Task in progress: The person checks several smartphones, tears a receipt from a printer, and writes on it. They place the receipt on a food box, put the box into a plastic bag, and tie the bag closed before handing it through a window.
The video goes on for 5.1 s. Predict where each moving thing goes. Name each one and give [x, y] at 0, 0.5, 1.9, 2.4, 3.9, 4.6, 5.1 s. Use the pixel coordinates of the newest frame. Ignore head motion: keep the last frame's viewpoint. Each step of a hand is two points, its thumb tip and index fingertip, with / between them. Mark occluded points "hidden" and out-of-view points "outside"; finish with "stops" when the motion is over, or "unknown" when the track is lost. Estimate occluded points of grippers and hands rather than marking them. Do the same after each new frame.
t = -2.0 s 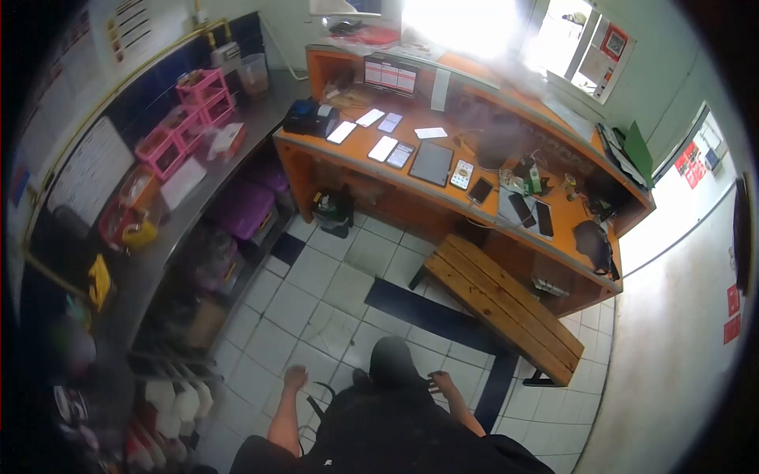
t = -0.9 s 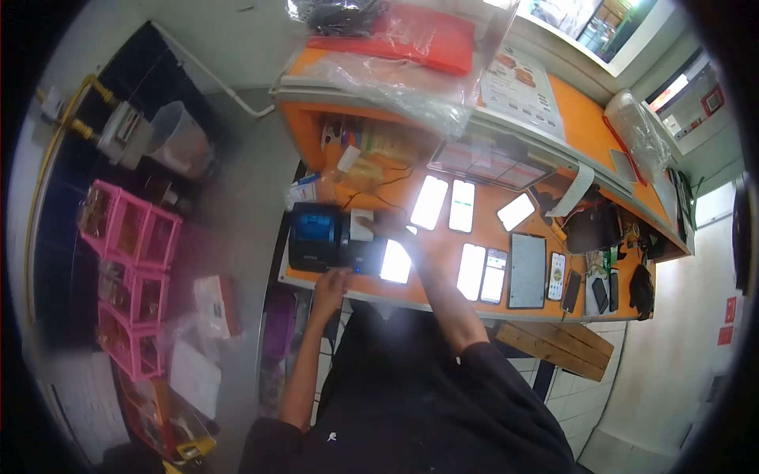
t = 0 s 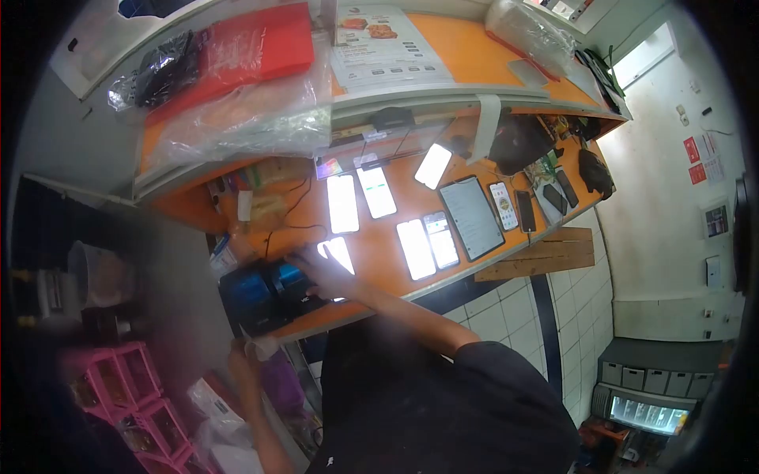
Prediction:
small printed paper receipt: [263, 347] [376, 318] [476, 252] [475, 252] [470, 249] [463, 246] [455, 250]
left hand: [254, 341]/[246, 335] [375, 304]/[369, 296] [411, 158]/[373, 153] [410, 155]/[369, 155] [406, 152]/[373, 153] [403, 152]/[372, 154] [390, 166]/[365, 165]
right hand: [310, 293]/[289, 256] [385, 319]/[376, 305] [476, 251]/[474, 245] [476, 254]/[473, 248] [471, 249]/[470, 244] [463, 249]/[462, 243] [453, 254]/[451, 245]

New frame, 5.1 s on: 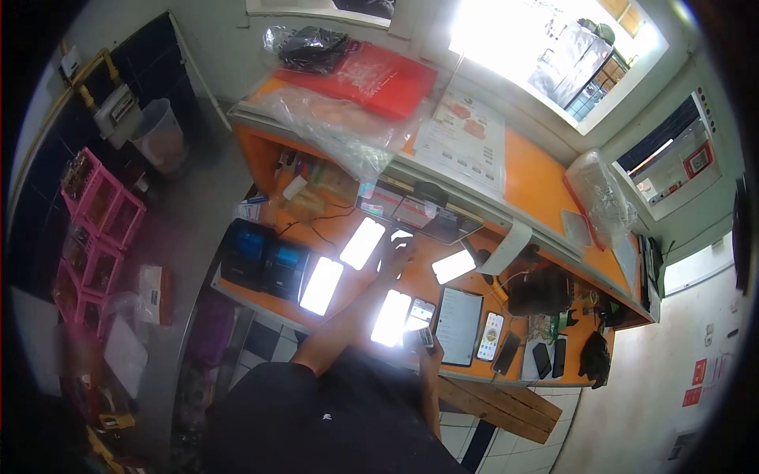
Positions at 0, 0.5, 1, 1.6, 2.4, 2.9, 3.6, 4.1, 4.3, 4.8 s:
small printed paper receipt: [420, 338] [398, 333] [387, 330] [385, 330] [352, 319] hidden hidden hidden hidden hidden
smartphone with bright white screen: [321, 286] [321, 286] [321, 286] [321, 286] [334, 293] [348, 300] hidden hidden hidden hidden
left hand: [415, 236]/[399, 225] [378, 212]/[369, 209] [377, 210]/[372, 213] [372, 227]/[365, 219] [342, 305]/[318, 265] [344, 308]/[327, 288] [186, 468]/[188, 462] outside outside outside
right hand: [417, 339]/[420, 332] [397, 332]/[400, 326] [386, 330]/[389, 325] [380, 330]/[383, 322] [357, 318]/[359, 305] [361, 308]/[357, 306] [194, 397]/[198, 395] [144, 461]/[137, 450] [131, 469]/[124, 457] [113, 455]/[110, 448]

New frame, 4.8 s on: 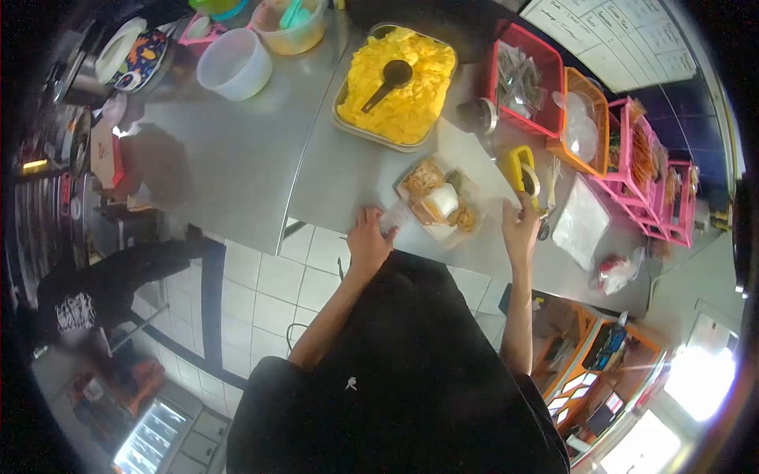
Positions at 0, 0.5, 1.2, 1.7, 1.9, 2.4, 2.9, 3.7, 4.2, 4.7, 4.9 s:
thin pen: hidden hidden hidden hidden hidden [548, 205] [432, 271] [374, 235] [369, 240] stops
left hand: [395, 226]/[378, 211] [396, 233]/[382, 206] [422, 223]/[429, 214] [444, 191]/[448, 185] [389, 210]/[388, 206] [384, 258]/[390, 251] [420, 269]/[429, 254] [396, 223]/[395, 219] [392, 227]/[391, 224] stops
right hand: [507, 199]/[515, 190] [487, 180]/[487, 166] [448, 200]/[459, 183] [437, 235]/[461, 206] [495, 222]/[502, 207] [546, 204]/[546, 208] [444, 275]/[444, 276] [403, 230]/[415, 209] stops

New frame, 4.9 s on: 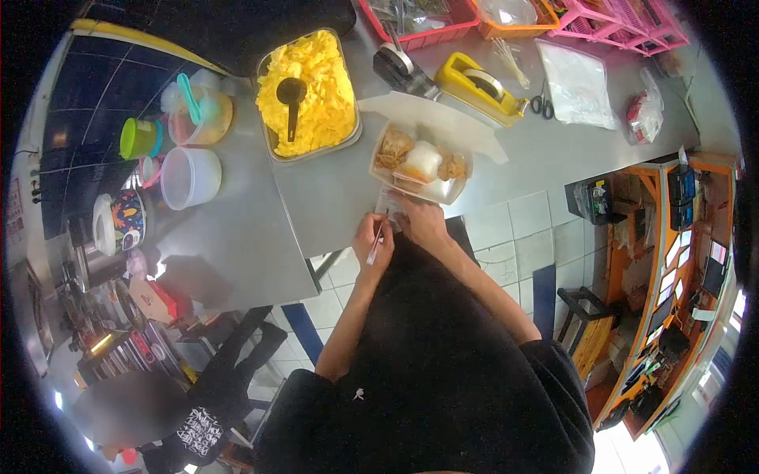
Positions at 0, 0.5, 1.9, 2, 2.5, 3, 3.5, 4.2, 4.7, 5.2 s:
red cardboard food box: [420, 162] [420, 162] [420, 162] [424, 160] [418, 150] [421, 156] [418, 155] [424, 151] [415, 148] [502, 143]
small printed paper receipt: [388, 206] [388, 207] [387, 211] [387, 211] [387, 211] [387, 211] [387, 211] [378, 202] [378, 214] [562, 168]
thin pen: [376, 243] [373, 241] [326, 185] [322, 181] [322, 181] [322, 181] [322, 181] [322, 181] hidden hidden
left hand: [385, 218]/[382, 217] [382, 216]/[380, 215] [325, 173]/[318, 156] [365, 141]/[368, 125] [388, 165]/[377, 149] [388, 182]/[388, 173] [368, 217]/[358, 208] [392, 197]/[374, 187] [374, 202]/[376, 194] [534, 152]/[518, 127]
right hand: [402, 214]/[397, 189] [400, 215]/[394, 189] [474, 112]/[473, 99] [455, 111]/[452, 103] [430, 162]/[442, 151] [454, 158]/[457, 135] [446, 146]/[438, 132] [417, 170]/[421, 140] [439, 179]/[437, 155] [527, 187]/[530, 159]

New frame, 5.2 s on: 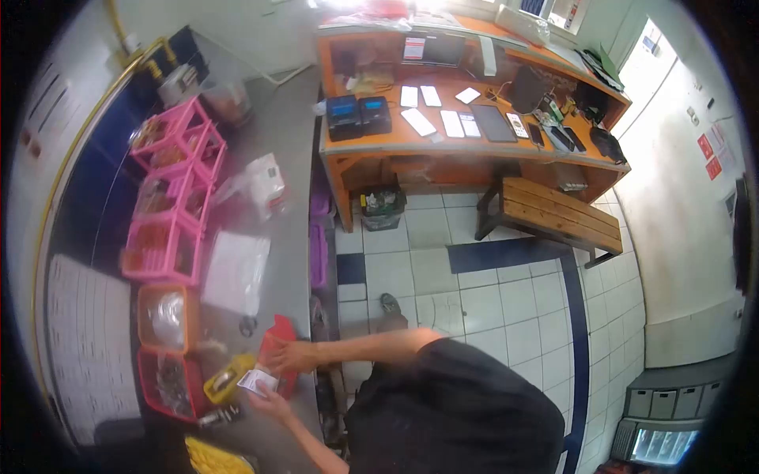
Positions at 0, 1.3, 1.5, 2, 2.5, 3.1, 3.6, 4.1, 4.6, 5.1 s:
red cardboard food box: [279, 358] hidden hidden [277, 289] [279, 289] [288, 218] [289, 214] [289, 213] [285, 219] [275, 231]
small printed paper receipt: [257, 382] hidden hidden [251, 332] [254, 315] [252, 233] [252, 229] [251, 242] [249, 229] [241, 247]
left hand: [257, 383]/[245, 381] [261, 297]/[253, 311] [261, 302]/[254, 315] [257, 341]/[253, 354] [258, 328]/[254, 338] [253, 251]/[251, 255] [252, 251]/[251, 252] [258, 258]/[250, 267] [261, 247]/[261, 250] [256, 256]/[252, 261]
right hand: [301, 369]/[272, 371] [427, 48]/[435, 44] [425, 61]/[432, 55] [309, 300]/[301, 299] [269, 296]/[265, 275] [271, 201]/[277, 196] [275, 203]/[281, 200] [278, 207]/[285, 202] [280, 207]/[286, 198] [275, 213]/[280, 207]

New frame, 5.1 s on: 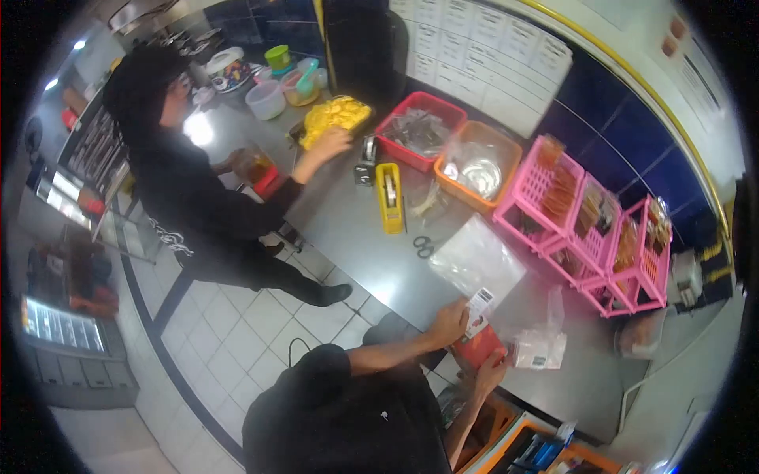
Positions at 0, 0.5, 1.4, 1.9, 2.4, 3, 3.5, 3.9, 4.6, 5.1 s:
red cardboard food box: [477, 340] [479, 334] [478, 328] [478, 328] [476, 327] [466, 326] [473, 332] [466, 329] [469, 337] [471, 334]
small printed paper receipt: [479, 303] [478, 307] [453, 304] [420, 299] [429, 309] [432, 303] [481, 330] [484, 333] [471, 339] [470, 338]
small sauce packet: hidden hidden [660, 214] [480, 130] hidden hidden hidden hidden hidden hidden
left hand: [468, 306]/[468, 299] [470, 306]/[474, 291] [440, 307]/[438, 297] [414, 309]/[411, 298] [418, 319]/[415, 317] [426, 299]/[424, 296] [473, 334]/[473, 330] [474, 333]/[482, 315] [454, 341]/[474, 329] [453, 342]/[476, 327]
right hand: [496, 346]/[502, 352] [488, 341]/[500, 345] [657, 215]/[657, 207] [506, 124]/[506, 122] [485, 326]/[489, 321] [463, 345]/[482, 316] [462, 356]/[490, 322] [464, 361]/[498, 329] [462, 356]/[485, 326] [459, 351]/[481, 325]

